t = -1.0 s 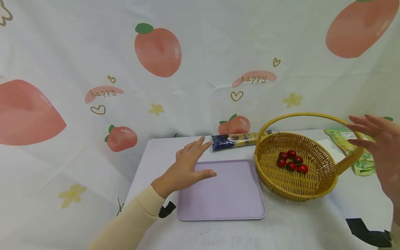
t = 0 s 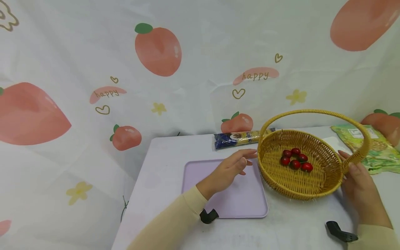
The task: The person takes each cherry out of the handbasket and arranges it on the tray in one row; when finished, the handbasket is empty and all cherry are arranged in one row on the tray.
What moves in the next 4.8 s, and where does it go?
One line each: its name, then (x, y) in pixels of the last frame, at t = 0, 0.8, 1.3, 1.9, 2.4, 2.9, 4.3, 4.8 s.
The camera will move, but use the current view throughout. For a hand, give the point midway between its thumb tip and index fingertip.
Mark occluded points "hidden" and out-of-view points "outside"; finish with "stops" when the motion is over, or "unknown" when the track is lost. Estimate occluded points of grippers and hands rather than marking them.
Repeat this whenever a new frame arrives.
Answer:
red cherry: (285, 161) (285, 161) (285, 161) hidden hidden (291, 158) (258, 159) (250, 169)
left hand: (252, 155) (284, 138) (293, 141) (295, 153) (289, 165) (296, 159) (260, 159) (252, 171)
right hand: (346, 156) (333, 162) stops

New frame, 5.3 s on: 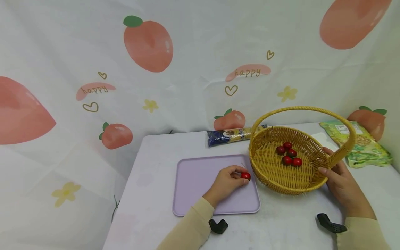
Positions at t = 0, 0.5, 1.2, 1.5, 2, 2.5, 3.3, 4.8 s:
left hand: (248, 178) (251, 184) (251, 184) (251, 184) (250, 181) (243, 168) (265, 144) (297, 166)

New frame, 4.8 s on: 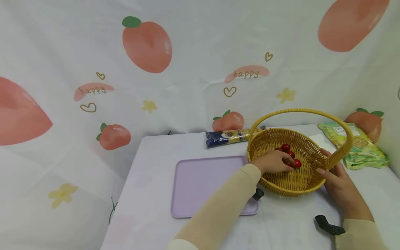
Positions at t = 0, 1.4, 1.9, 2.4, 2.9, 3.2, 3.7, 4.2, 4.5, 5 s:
red cherry: hidden (288, 163) (288, 156) (275, 152) (258, 158) (247, 163) (236, 172) (235, 180) (237, 183) (237, 182)
left hand: (295, 168) (294, 167) (294, 159) (283, 155) (260, 158) (248, 163) (237, 173) (236, 180) (238, 183) (237, 184)

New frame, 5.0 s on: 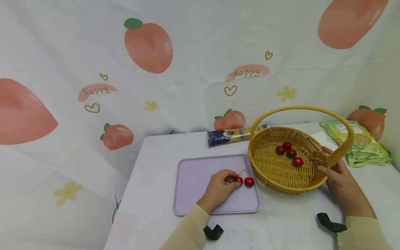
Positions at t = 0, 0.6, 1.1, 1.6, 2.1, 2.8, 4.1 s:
left hand: (239, 182) (240, 183) (241, 183) (241, 183) (238, 176) (239, 160) (294, 143)

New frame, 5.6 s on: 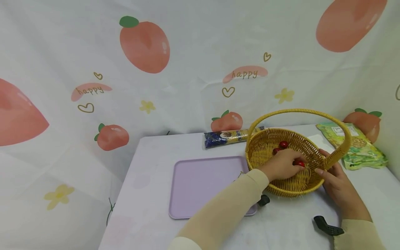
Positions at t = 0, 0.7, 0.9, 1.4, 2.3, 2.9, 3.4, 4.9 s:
red cherry: (300, 165) (291, 159) (287, 159) (268, 167) (233, 172) (228, 182) stops
left hand: (306, 166) (295, 162) (290, 161) (271, 169) (235, 175) (230, 184) stops

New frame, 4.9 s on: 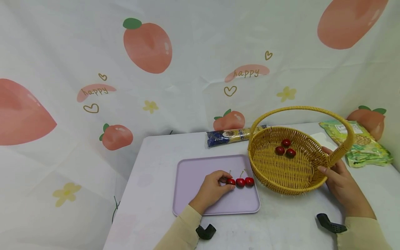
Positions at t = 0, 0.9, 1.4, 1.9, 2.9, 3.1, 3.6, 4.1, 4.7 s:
left hand: (232, 184) (232, 184) (228, 173) (231, 161) (269, 143) (274, 139) (280, 130) (286, 137) (284, 157)

